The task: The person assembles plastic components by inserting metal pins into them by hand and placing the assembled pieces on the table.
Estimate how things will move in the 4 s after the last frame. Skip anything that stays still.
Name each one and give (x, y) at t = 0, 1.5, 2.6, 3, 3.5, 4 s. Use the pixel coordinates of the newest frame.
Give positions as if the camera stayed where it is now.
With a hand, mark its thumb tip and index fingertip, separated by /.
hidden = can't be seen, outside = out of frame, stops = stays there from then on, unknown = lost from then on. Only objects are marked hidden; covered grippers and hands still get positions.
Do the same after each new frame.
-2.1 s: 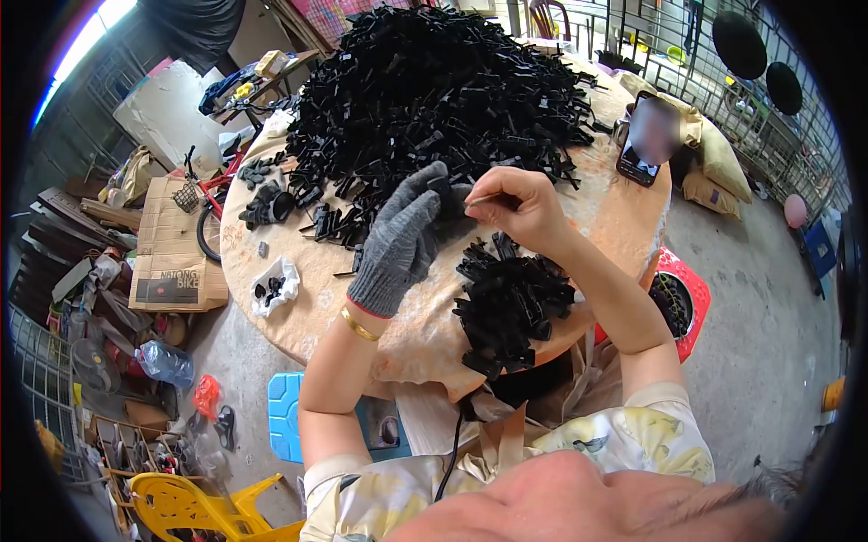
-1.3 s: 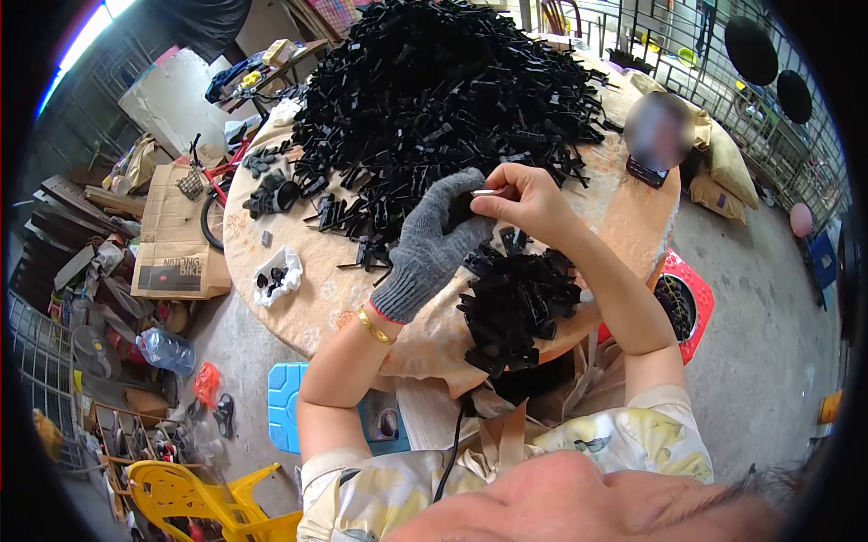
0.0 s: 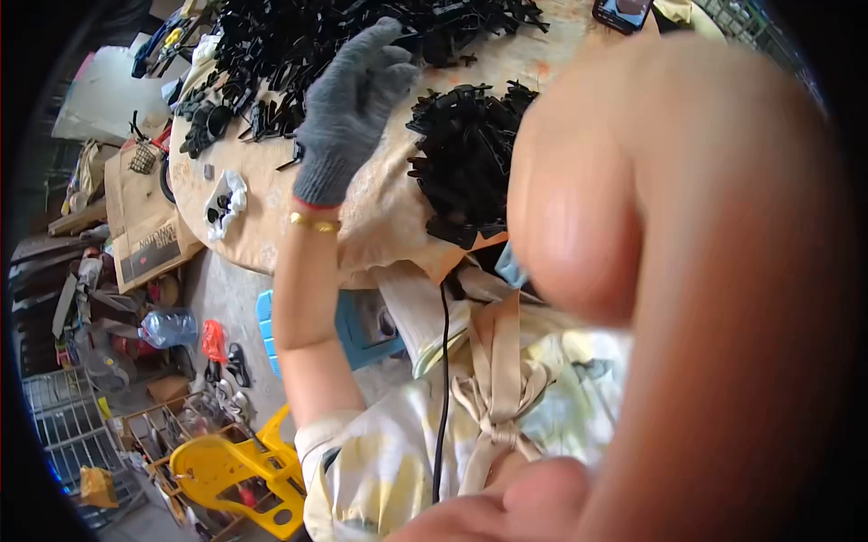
beige cloth sack: (481, 271) (481, 271) (481, 271) (499, 287) (507, 282) (505, 290)
left hand: (409, 79)/(400, 35) (344, 201)/(330, 184) (489, 344)/(500, 332) (449, 275)/(448, 270) (457, 275)/(449, 263) (416, 298)/(403, 288)
right hand: (674, 354)/(627, 346) (668, 507)/(654, 504) (651, 322)/(645, 324) (535, 304)/(532, 285) (495, 317)/(497, 314) (575, 299)/(574, 300)

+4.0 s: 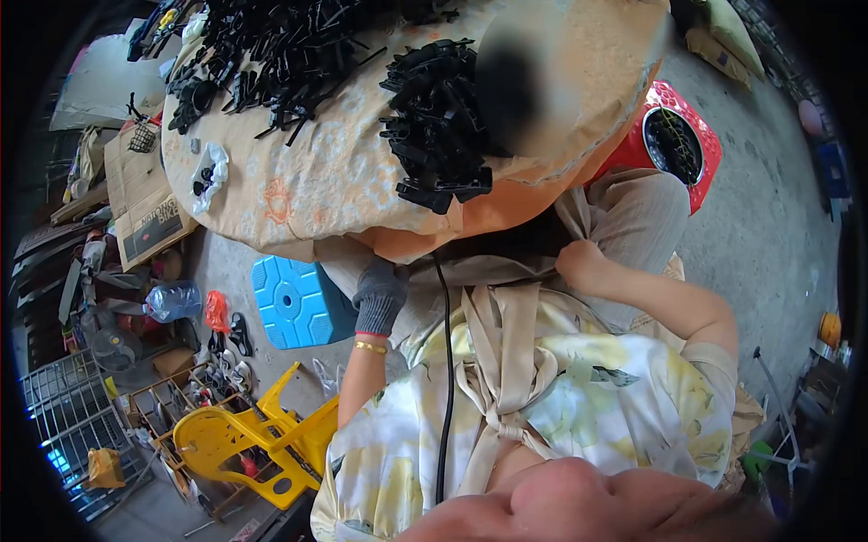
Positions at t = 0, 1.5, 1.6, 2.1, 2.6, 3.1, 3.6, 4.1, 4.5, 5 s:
slim metal hand tool: hidden hidden hidden hidden hidden hidden hidden (526, 18) (518, 28) (511, 40)
small heap of black plastic pieces: (450, 119) (469, 127) (485, 154) (463, 106) (478, 98) (481, 120) hidden hidden hidden hidden
beige cloth sack: (495, 260) (515, 231) stops
small black plastic scraps: hidden (466, 20) (466, 20) (466, 20) (466, 20) (466, 20) (466, 20) (419, 20) (410, 35) (406, 59)
left hand: (402, 266)/(389, 255) (487, 197)/(436, 77) (495, 222)/(457, 108) (493, 274)/(523, 249) (464, 112)/(425, 41) (447, 112)/(414, 62) (510, 255)/(528, 210) (426, 67)/(408, 18) (408, 62)/(392, 15) (378, 52)/(354, 2)
right hand: (571, 273)/(570, 274) (498, 121)/(484, 82) (511, 154)/(488, 109) (554, 226)/(541, 194) (462, 57)/(444, 29) (479, 88)/(484, 80) (527, 138)/(531, 111) (421, 33)/outside (430, 48)/(445, 31) (423, 75)/(436, 55)

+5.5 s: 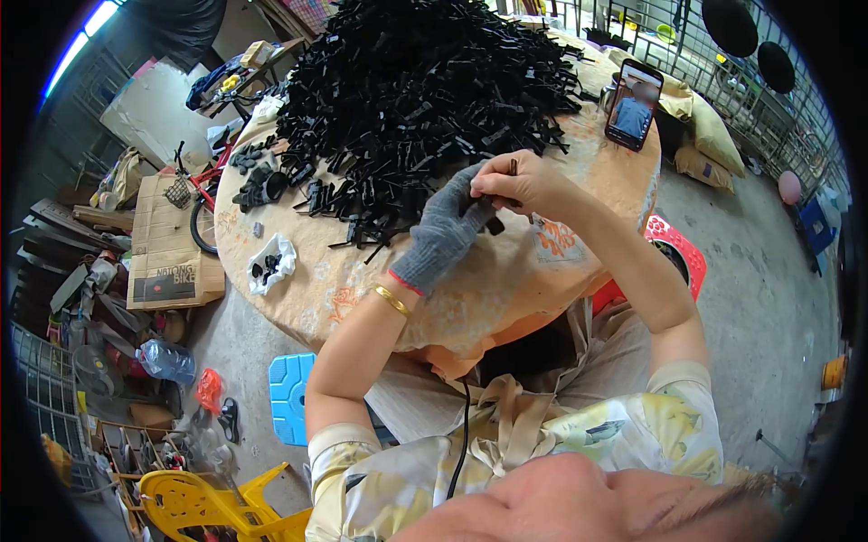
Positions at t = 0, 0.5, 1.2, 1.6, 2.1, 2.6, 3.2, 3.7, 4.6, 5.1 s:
slim metal hand tool: (523, 206) (460, 183) (466, 212) (468, 224) (463, 190) (493, 175) (502, 190) (476, 187) (467, 182) (512, 181)
small black plastic scraps: (483, 198) (424, 191) (425, 185) (303, 223) (238, 249) (245, 239) stops
black plastic clip: (495, 225) (495, 225) (495, 225) (452, 218) (452, 187) (454, 155) (452, 174) (433, 178) (434, 176) (470, 149)
left hand: (496, 211)/(490, 171) (400, 168)/(436, 165) (414, 164)/(436, 178) (237, 172)/(245, 173) (223, 207)/(227, 224) (419, 161)/(439, 166) (448, 188)/(446, 160) (451, 193)/(440, 165) (451, 183)/(437, 156) (444, 178)/(417, 131)
right hand: (474, 183)/(475, 194) (431, 179)/(438, 173) (419, 153)/(432, 146) (447, 234)/(454, 208) (453, 199)/(459, 185) (456, 170)/(456, 151) (470, 176)/(472, 158) (455, 180)/(452, 182) (450, 174)/(447, 181) (471, 141)/(469, 139)

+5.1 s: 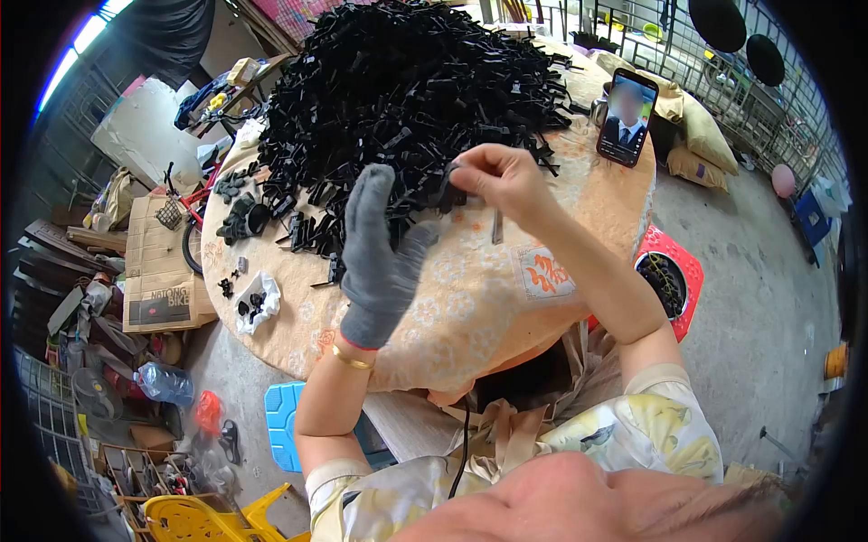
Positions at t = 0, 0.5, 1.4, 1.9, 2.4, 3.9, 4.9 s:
slim metal hand tool: (496, 220) (477, 235) (486, 239) (424, 242) (434, 219) (441, 194) (465, 240)
black plastic clip: (449, 187) (428, 218) (428, 226) (507, 301) (500, 304) stops
black plastic clip: hidden hidden hidden hidden (404, 207) (387, 197) (406, 219)
left hand: (422, 222)/(388, 174) (433, 234)/(435, 230) (449, 236)/(437, 219) (495, 309)/(509, 271) (400, 210)/(396, 174) (376, 198)/(377, 166) (424, 226)/(414, 200)
right hand: (450, 178)/(449, 174) (437, 219)/(430, 213) (446, 205)/(451, 217) (426, 248)/(430, 241) (426, 234)/(422, 223) (430, 213)/(431, 198) (425, 214)/(425, 223)

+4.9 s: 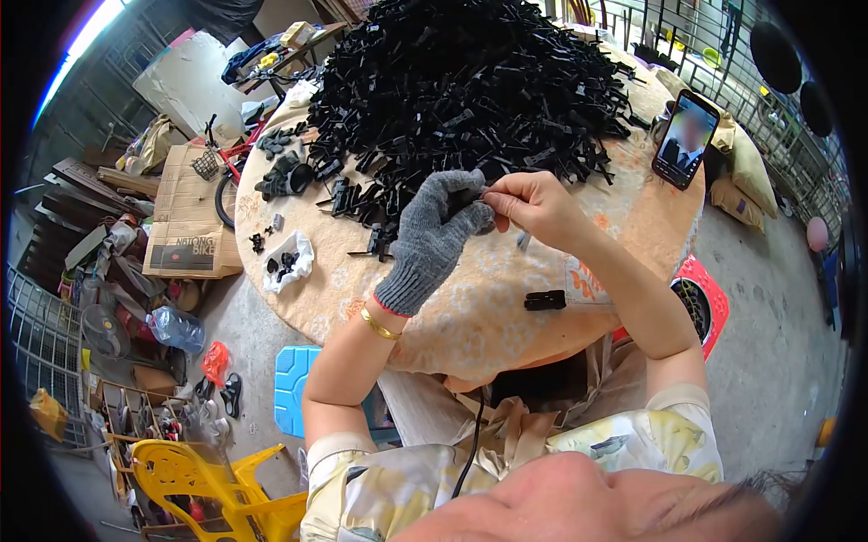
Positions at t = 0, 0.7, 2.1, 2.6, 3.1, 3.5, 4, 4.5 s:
slim metal hand tool: (519, 233) (563, 219) (495, 195) (515, 241) (499, 205) (514, 197) (524, 232) (517, 256)
black plastic clip: (464, 201) (567, 283) stops
left hand: (480, 211)/(475, 183) (474, 218)/(455, 183) (475, 209)/(466, 193) (478, 217)/(473, 188) (478, 212)/(464, 175) (451, 193)/(459, 159) (490, 216)/(486, 174) (483, 215)/(477, 192)
right hand: (484, 199)/(481, 209) (506, 187)/(509, 197) (495, 198)/(495, 194) (488, 201)/(486, 207) (488, 200)/(486, 201) (491, 207)/(495, 194) (491, 189)/(489, 197) (484, 201)/(477, 212)

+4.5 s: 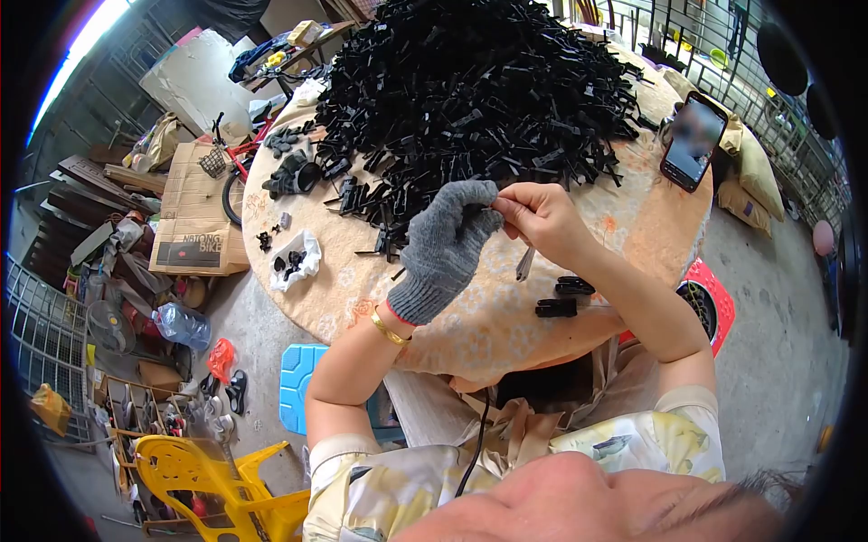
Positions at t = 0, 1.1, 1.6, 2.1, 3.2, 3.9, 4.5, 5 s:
slim metal hand tool: (525, 257) (521, 178) (545, 173) hidden (528, 258) (546, 234) (531, 235) (549, 239)
black plastic clip: (477, 209) (519, 287) stops
black plastic clip: hidden (504, 196) (505, 180) (470, 193) (475, 211) (507, 211) (476, 200) (491, 203)
left hand: (491, 216)/(485, 193) (465, 184)/(466, 174) (483, 196)/(492, 185) (448, 180)/(452, 154) (498, 221)/(484, 188) (495, 222)/(508, 205) (494, 213)/(483, 183) (503, 216)/(495, 196)
right hand: (492, 202)/(485, 213) (507, 187)/(506, 167) (520, 165)/(517, 156) (499, 207)/(489, 186) (494, 207)/(488, 217) (516, 197)/(505, 189) (498, 201)/(500, 202) (506, 202)/(507, 208)

